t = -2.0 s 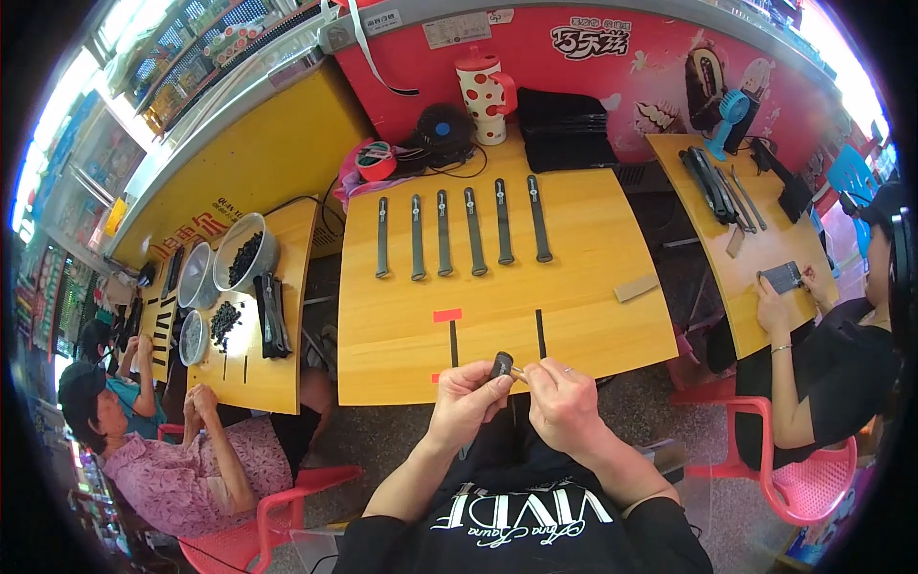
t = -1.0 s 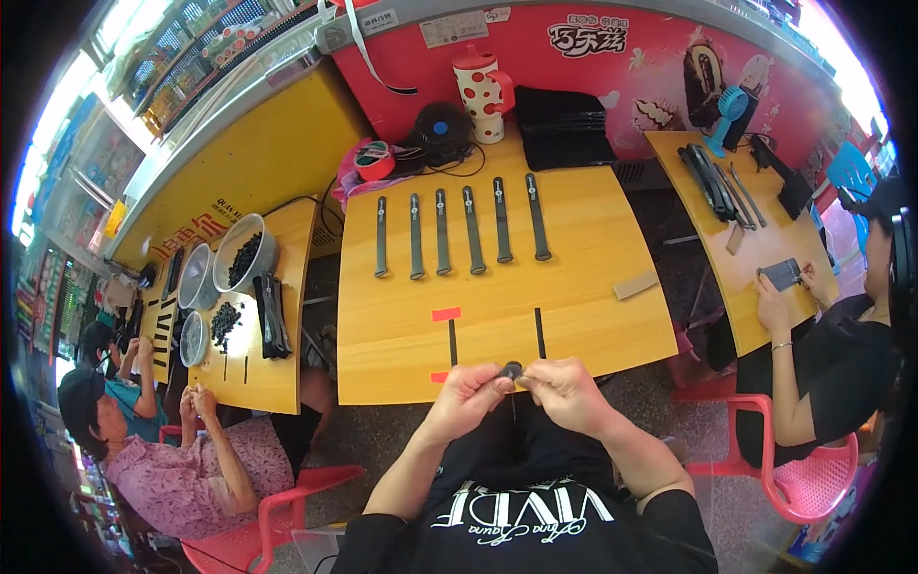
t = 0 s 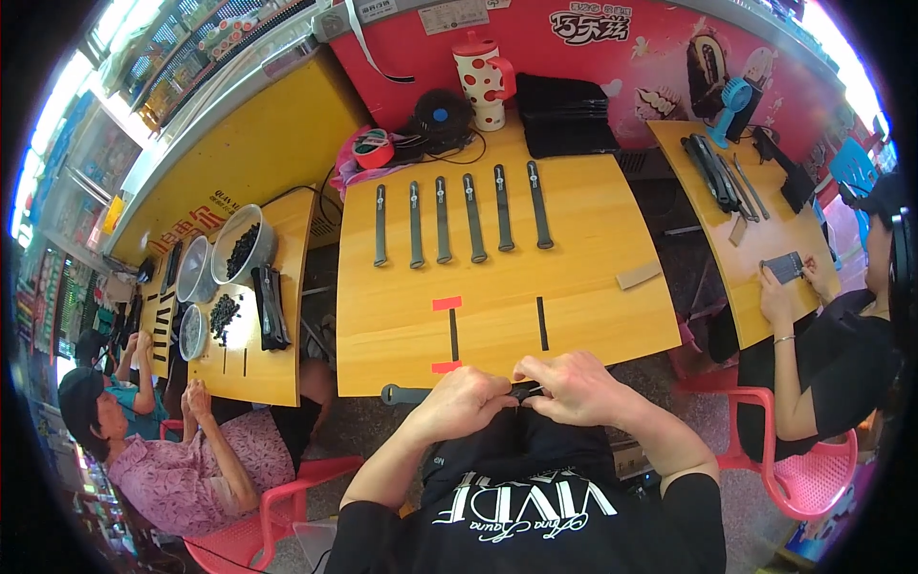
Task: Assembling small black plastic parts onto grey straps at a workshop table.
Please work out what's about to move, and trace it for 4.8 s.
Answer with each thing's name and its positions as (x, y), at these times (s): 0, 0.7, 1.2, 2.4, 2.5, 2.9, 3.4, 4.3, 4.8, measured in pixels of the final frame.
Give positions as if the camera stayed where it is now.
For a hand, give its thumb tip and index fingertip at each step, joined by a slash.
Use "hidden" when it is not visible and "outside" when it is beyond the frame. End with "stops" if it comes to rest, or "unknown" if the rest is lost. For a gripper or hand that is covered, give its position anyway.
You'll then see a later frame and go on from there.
stack of grey straps: (456, 393) (430, 404) (436, 421) (514, 391) (510, 414) (516, 424) (478, 391) (384, 332) (375, 336)
grey strap: hidden hidden hidden hidden hidden hidden hidden (482, 424) (481, 386)
left hand: (512, 402)/(494, 402) (508, 409)/(502, 409) (513, 390)/(498, 396) (520, 382)/(531, 378) (513, 378)/(530, 373) (501, 372)/(514, 379) (456, 343)/(469, 357) (350, 279)/(352, 290) (487, 389)/(487, 382)
right hand: (534, 398)/(522, 375) (534, 401)/(528, 390) (526, 390)/(532, 374) (522, 373)/(538, 376) (522, 376)/(538, 379) (526, 397)/(530, 391) (515, 445)/(519, 441) (520, 423)/(531, 419) (528, 363)/(543, 362)

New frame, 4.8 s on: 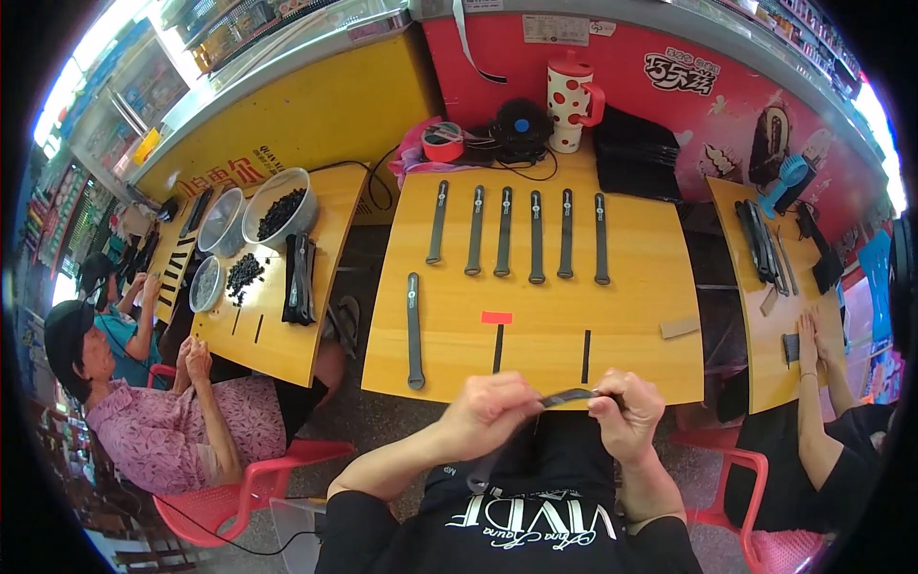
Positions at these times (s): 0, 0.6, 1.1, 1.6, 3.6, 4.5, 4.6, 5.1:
stack of grey straps: (415, 331) (415, 331) (415, 331) (407, 293) (532, 428) (547, 398) (549, 399) (539, 413)
grey strap: (534, 409) (412, 221) stops
small metal pick tool: hidden hidden hidden hidden (560, 388) (562, 397) (561, 399) (559, 407)
left hand: (534, 412)/(536, 405) (416, 204)/(411, 204) (405, 203)/(394, 206) (410, 294)/(397, 292) (539, 385)/(550, 386) (550, 404)/(557, 402) (547, 406)/(552, 406) (537, 421)/(539, 414)
right hand: (584, 394)/(597, 396) (639, 342)/(645, 343) (637, 339)/(641, 341) (643, 333)/(646, 333) (577, 410)/(575, 395) (573, 412)/(572, 397) (571, 410)/(565, 394) (556, 423)/(556, 395)

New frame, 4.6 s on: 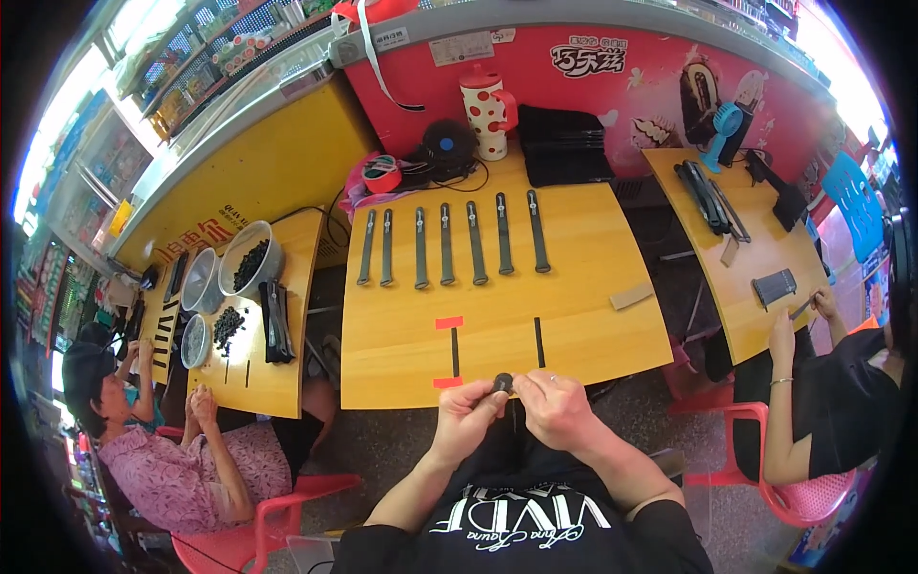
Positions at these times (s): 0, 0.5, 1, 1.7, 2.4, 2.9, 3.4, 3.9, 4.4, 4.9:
stack of grey straps: (501, 386) (497, 402) (422, 432) (480, 431) (499, 397) (508, 393) (509, 394) (510, 395) (469, 415) (439, 434)
small metal pick tool: (514, 385) (515, 393) (515, 401) (515, 385) (534, 375) (547, 368) (527, 385) (522, 398) hidden hidden
left hand: (503, 394)/(508, 393) (499, 410)/(501, 404) (497, 417)/(491, 415) (497, 389)/(503, 389) (504, 402)/(507, 400) (512, 397)/(516, 396) unknown
right hand: (529, 395)/(517, 380) (516, 409)/(510, 383) (525, 406)/(519, 382) (525, 392)/(529, 392) (525, 393)/(530, 393) (554, 374)/(555, 374) (539, 391)/(543, 393) (529, 399)/(537, 400) stops

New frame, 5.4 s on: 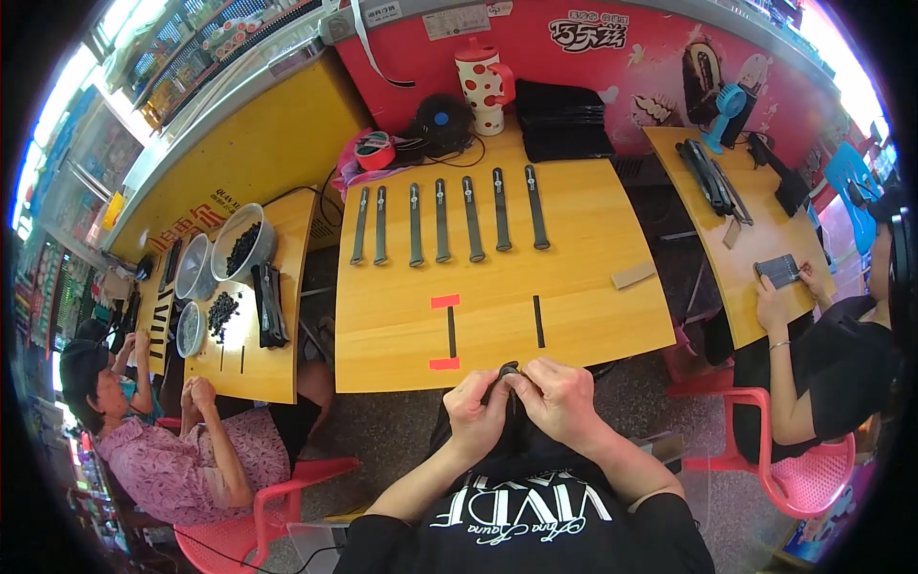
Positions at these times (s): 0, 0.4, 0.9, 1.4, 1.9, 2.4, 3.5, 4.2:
stack of grey straps: (499, 380) (512, 380) (512, 433) (507, 436) (509, 441) (512, 446) (515, 439) (517, 439)
left hand: (506, 377)/(501, 374) (514, 383)/(519, 376) (504, 387)/(513, 396) (505, 391)/(512, 407) (510, 396)/(514, 413) (511, 400)/(510, 421) (518, 401)/(516, 424) (516, 413)/(509, 426)
right hand: (514, 377)/(531, 383) (523, 377)/(537, 381) (518, 410)/(532, 406) (512, 419)/(533, 415) (516, 420)/(537, 419) (518, 429)/(534, 426) (521, 426)/(548, 430) (524, 434)/(541, 423)

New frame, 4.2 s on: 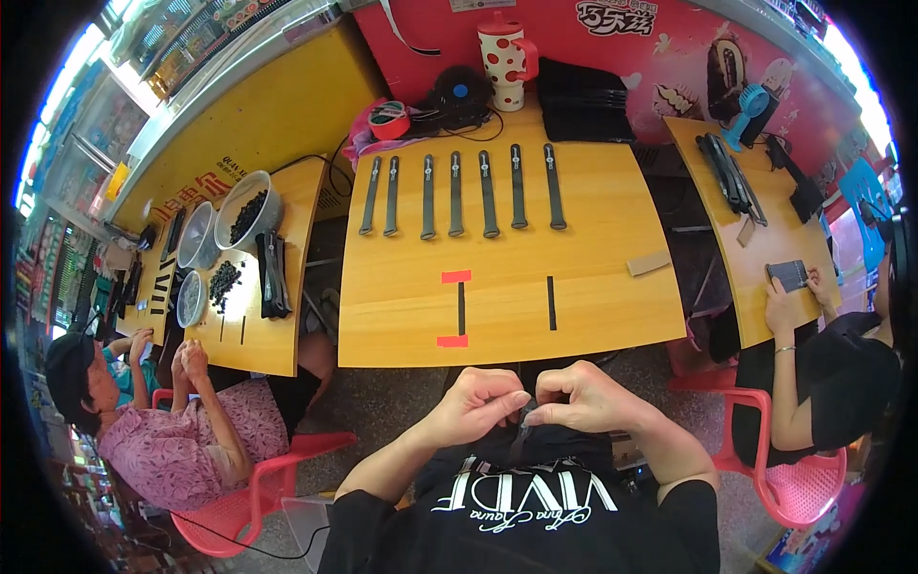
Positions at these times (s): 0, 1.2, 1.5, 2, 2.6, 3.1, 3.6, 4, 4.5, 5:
stack of grey straps: (524, 423) (518, 413) (516, 417) (518, 424) (520, 424) (519, 422) (523, 427) (525, 429) (521, 427) (409, 379)
left hand: (525, 397)/(517, 410) (508, 385)/(515, 392) (511, 386)/(518, 393) (513, 395)/(518, 402) (516, 397)/(517, 400) (513, 388)/(518, 396) (517, 400)/(520, 408) (523, 402)/(526, 407) (516, 400)/(523, 410) (357, 316)/(361, 325)
right hand: (531, 419)/(549, 408) (518, 426)/(541, 428) (524, 409)/(555, 387) (529, 404)/(560, 384) (529, 409)/(560, 393) (524, 419)/(559, 417) (528, 416)/(565, 393) (527, 412)/(563, 401) (523, 414)/(556, 408) (474, 492)/(520, 468)

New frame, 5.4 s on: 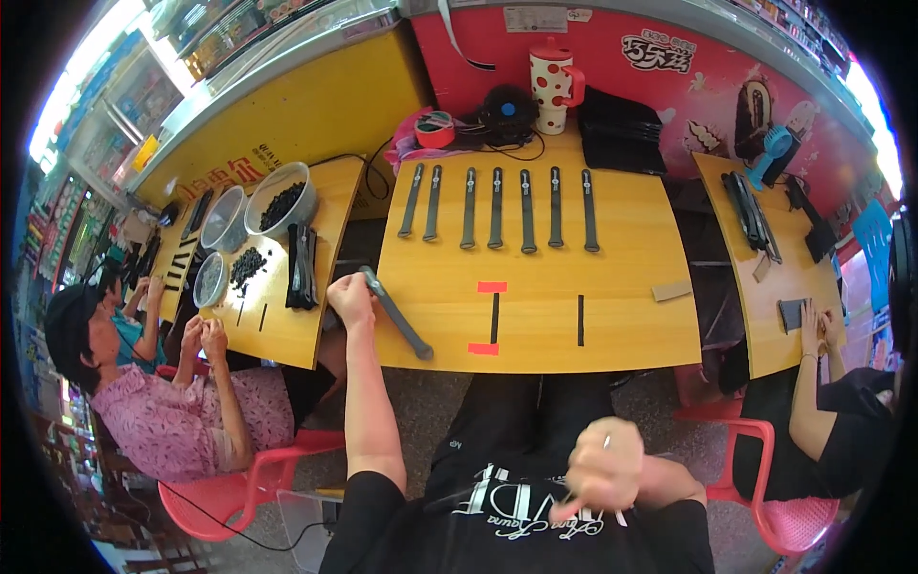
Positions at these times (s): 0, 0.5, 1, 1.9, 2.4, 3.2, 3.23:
stack of grey straps: (396, 314) (416, 300) (416, 300) (428, 306) (410, 316) (507, 379) (508, 379)
grey strap: hidden (583, 363) (654, 226) (630, 214) stops
left hand: (363, 268)/(370, 274) (491, 288)/(504, 280) (646, 267)/(652, 295) (428, 265)/(426, 267) (422, 294)/(417, 290) (509, 344)/(523, 346) (509, 344)/(524, 346)
right hand: (538, 512)/(578, 477) (637, 349)/(647, 357) (667, 168)/(671, 197) (646, 201)/(646, 189) (551, 355)/(540, 344) (550, 358)/(547, 342) (551, 358)/(548, 343)

